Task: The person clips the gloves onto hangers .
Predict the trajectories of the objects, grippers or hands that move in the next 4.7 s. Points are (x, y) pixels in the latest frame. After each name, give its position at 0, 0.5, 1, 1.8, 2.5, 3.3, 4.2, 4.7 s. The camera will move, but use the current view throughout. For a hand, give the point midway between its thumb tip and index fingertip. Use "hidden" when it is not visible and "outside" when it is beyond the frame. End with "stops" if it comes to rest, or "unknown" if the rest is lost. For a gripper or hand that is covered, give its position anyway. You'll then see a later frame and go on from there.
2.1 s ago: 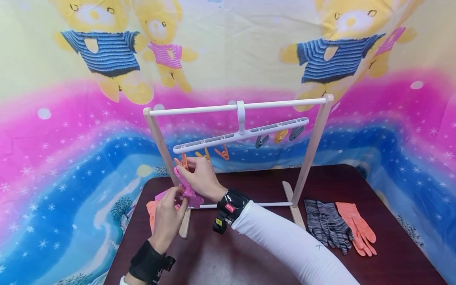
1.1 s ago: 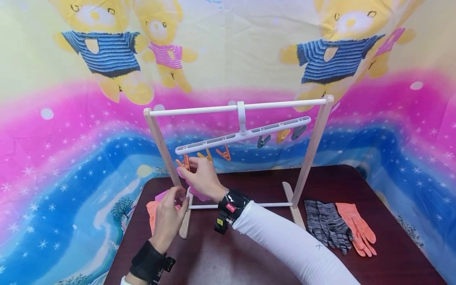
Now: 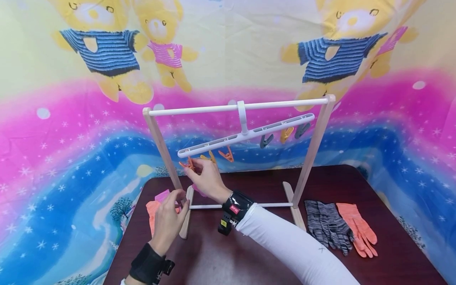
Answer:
left hand: (189, 199) (189, 199) (190, 199) (194, 201) (201, 206) (210, 212) (218, 217) (222, 220)
right hand: (185, 166) (189, 166) (195, 168) (209, 173) (217, 182) (231, 191) (239, 200) (245, 204)

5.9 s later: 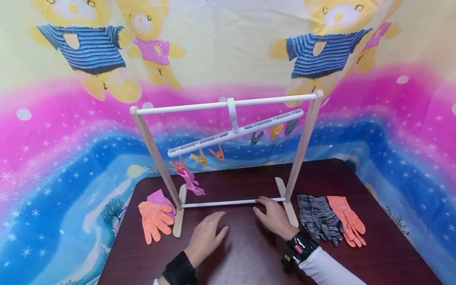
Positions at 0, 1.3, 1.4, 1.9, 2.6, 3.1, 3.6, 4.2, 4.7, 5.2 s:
gray and black striped glove: (312, 216) (312, 216) (312, 216) (312, 216) (312, 216) (314, 211) (314, 208) (317, 206) (321, 208) (322, 207)
left hand: (228, 221) (242, 222) (243, 223) (249, 229) (255, 232) (255, 234) (255, 234) (255, 233) (255, 231) (254, 221)
right hand: (257, 205) (285, 203) (288, 204) (307, 208) (318, 214) (310, 217) (310, 220) (316, 210) (321, 205) (324, 202)

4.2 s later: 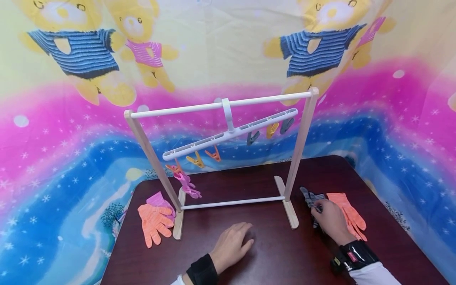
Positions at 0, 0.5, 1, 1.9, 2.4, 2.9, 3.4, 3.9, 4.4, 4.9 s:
gray and black striped glove: (314, 206) (317, 208) (317, 207) (312, 204) (304, 202) (294, 200) (289, 199) (281, 196) (271, 193) (263, 192)
left hand: (255, 233) (255, 231) (254, 221) (251, 209) (250, 204) (247, 199) (241, 193) (234, 187) (227, 183) (220, 179)
right hand: (316, 208) (320, 203) (323, 200) (315, 202) (308, 203) (298, 201) (293, 198) (284, 195) (273, 192) (265, 191)

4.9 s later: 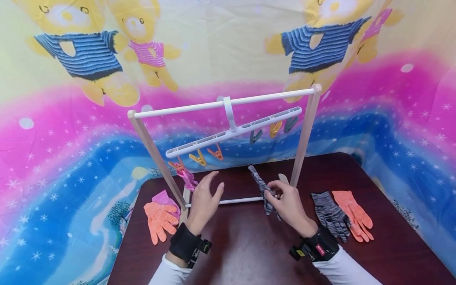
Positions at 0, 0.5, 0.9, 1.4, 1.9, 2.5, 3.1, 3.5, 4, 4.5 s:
gray and black striped glove: (264, 191) (257, 191) (252, 190) (247, 190) (241, 191) (236, 190) (232, 189) stops
left hand: (223, 177) (216, 174) (210, 171) (202, 164) (200, 159) (202, 155) (201, 153) stops
right hand: (269, 190) (261, 190) (256, 190) (250, 190) (244, 192) (241, 191) (236, 190) stops

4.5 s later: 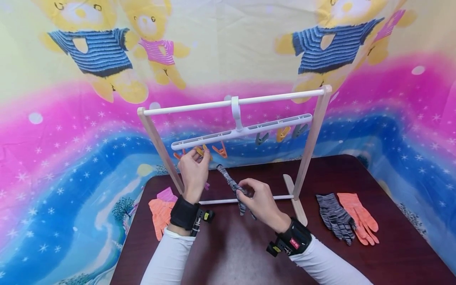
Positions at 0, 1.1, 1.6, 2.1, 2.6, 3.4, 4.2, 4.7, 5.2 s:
gray and black striped glove: (235, 188) (231, 185) (230, 184) (228, 183) (227, 183) stops
right hand: (239, 190) (235, 188) (234, 187) (232, 186) (231, 184) stops

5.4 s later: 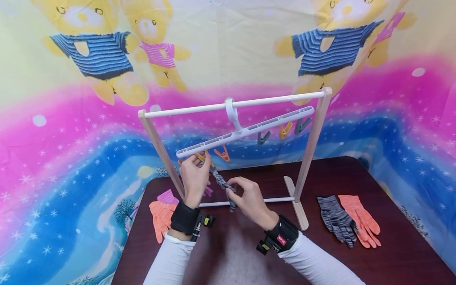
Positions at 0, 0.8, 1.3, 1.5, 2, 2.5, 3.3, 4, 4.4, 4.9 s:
gray and black striped glove: (225, 186) (226, 186) (226, 188) (215, 190) stops
left hand: (211, 157) (210, 155) (209, 156) (210, 157) (210, 161) (208, 166) (210, 179) (210, 186) (208, 190) (208, 198)
right hand: (228, 188) (229, 188) (230, 188) (231, 189) (233, 190) (235, 192) (239, 197) (240, 201) (240, 204) (240, 207)

